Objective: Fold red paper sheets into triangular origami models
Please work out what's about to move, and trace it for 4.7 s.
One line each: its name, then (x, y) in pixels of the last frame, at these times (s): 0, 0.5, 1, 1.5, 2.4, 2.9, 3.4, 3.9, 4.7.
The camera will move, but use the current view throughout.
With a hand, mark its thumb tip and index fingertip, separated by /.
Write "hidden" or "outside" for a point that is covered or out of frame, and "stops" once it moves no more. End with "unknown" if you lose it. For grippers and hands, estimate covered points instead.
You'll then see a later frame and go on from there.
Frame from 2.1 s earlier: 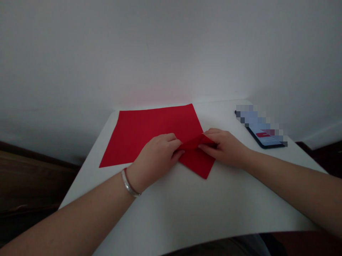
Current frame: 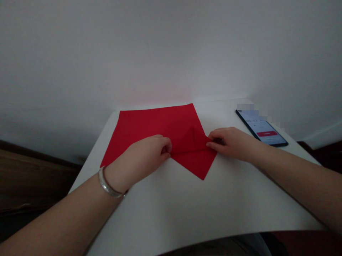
left hand: (166, 153)/(167, 155) (172, 152)/(165, 156) (177, 146)/(167, 152) (181, 145)/(189, 135) (188, 147)/(196, 134) (197, 168)/(205, 148) (197, 170)/(205, 149) (197, 170)/(206, 144) unknown
right hand: (208, 144)/(216, 148) (208, 144)/(213, 147) (205, 140)/(213, 146) (204, 138)/(210, 142) (203, 137)/(206, 137) (210, 139)/(213, 143) (211, 142)/(213, 146) (210, 140)/(213, 146) (211, 145)/(218, 150)

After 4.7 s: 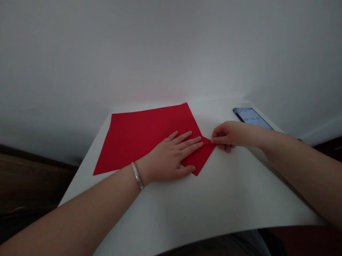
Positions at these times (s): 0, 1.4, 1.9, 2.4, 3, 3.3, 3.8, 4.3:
folded red origami paper: (193, 147) (193, 146) (193, 146) (192, 144) (193, 141) (198, 142) stops
right hand: (210, 142)/(216, 147) (217, 142)/(211, 146) unknown

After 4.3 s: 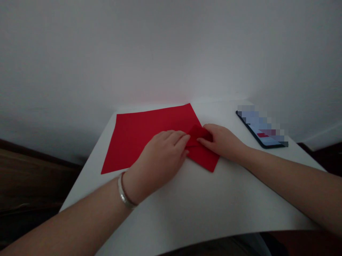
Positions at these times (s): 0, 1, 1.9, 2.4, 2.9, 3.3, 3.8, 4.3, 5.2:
left hand: (187, 151)/(189, 138) (202, 176)/(198, 144) (196, 178)/(195, 147) (184, 171)/(180, 150) (201, 174)/(198, 144) (199, 173)/(198, 144) (190, 175)/(183, 146) (184, 166)/(179, 145) (186, 145)/(184, 132)
right hand: (199, 138)/(202, 138) (199, 138)/(195, 129) (203, 143)/(197, 131) (203, 142)/(197, 131) (200, 142)/(195, 130) (210, 141)/(204, 131) (220, 140)/(213, 131) (220, 140)/(211, 129) (211, 133)/(213, 135)

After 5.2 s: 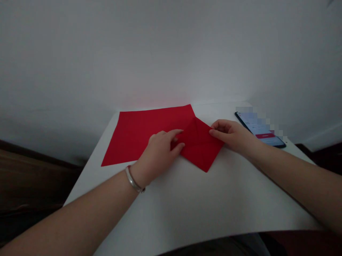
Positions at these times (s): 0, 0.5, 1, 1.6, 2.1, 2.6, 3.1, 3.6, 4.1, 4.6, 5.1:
folded red origami paper: (199, 143) (201, 135) (198, 135) (192, 140) (195, 145) stops
left hand: (184, 144)/(182, 132) (184, 137)/(181, 134) (189, 134)/(193, 139) (179, 133)/(184, 131) (183, 138)/(182, 129) (176, 143)/(177, 139) (176, 150)/(183, 143) (179, 150)/(181, 150) (179, 152)/(182, 153) (178, 149)/(178, 153) (171, 152)/(172, 156)
right hand: (207, 132)/(209, 134) (209, 129)/(208, 125) (209, 143)/(204, 143) (205, 153)/(197, 140) (206, 135)/(205, 125) (207, 142)/(205, 141) (207, 142)/(204, 139) (205, 148)/(201, 142) (205, 160)/(198, 155) (207, 153)/(198, 152) (206, 156)/(199, 152)

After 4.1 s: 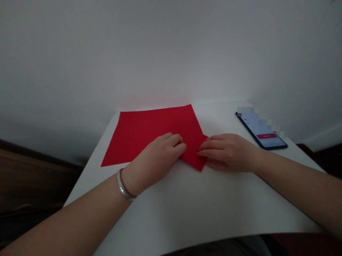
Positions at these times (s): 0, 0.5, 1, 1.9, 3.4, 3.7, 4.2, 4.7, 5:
left hand: (179, 153)/(182, 154) (179, 151)/(179, 155) (171, 154)/(172, 157) (180, 147)/(174, 150) (181, 147)/(171, 150) (181, 147)/(170, 149) (183, 148)/(180, 140) (179, 145)/(177, 147) (183, 148)/(175, 154)
right hand: (206, 162)/(199, 156) (208, 155)/(199, 153) (207, 157)/(199, 154) (205, 143)/(206, 144) (198, 145)/(210, 148) (198, 144)/(210, 147) (198, 144)/(209, 148) (202, 145)/(209, 149) (202, 146)/(206, 151)

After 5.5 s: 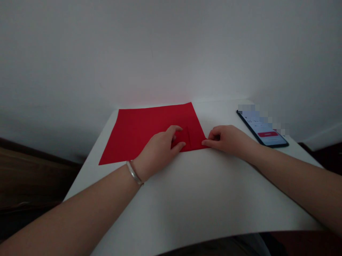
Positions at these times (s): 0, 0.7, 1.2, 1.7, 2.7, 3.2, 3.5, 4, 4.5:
left hand: (183, 143)/(182, 128) (187, 147)/(192, 137) (188, 147)/(192, 138) (188, 147)/(192, 137) (177, 149)/(174, 153) (175, 151)/(170, 154) (178, 150)/(173, 153) (179, 149)/(171, 153) (177, 150)/(169, 153)
right hand: (202, 143)/(211, 145) (211, 143)/(213, 147) (212, 147)/(215, 149) (205, 135)/(206, 134) (201, 146)/(201, 144) (197, 147)/(197, 140) stops

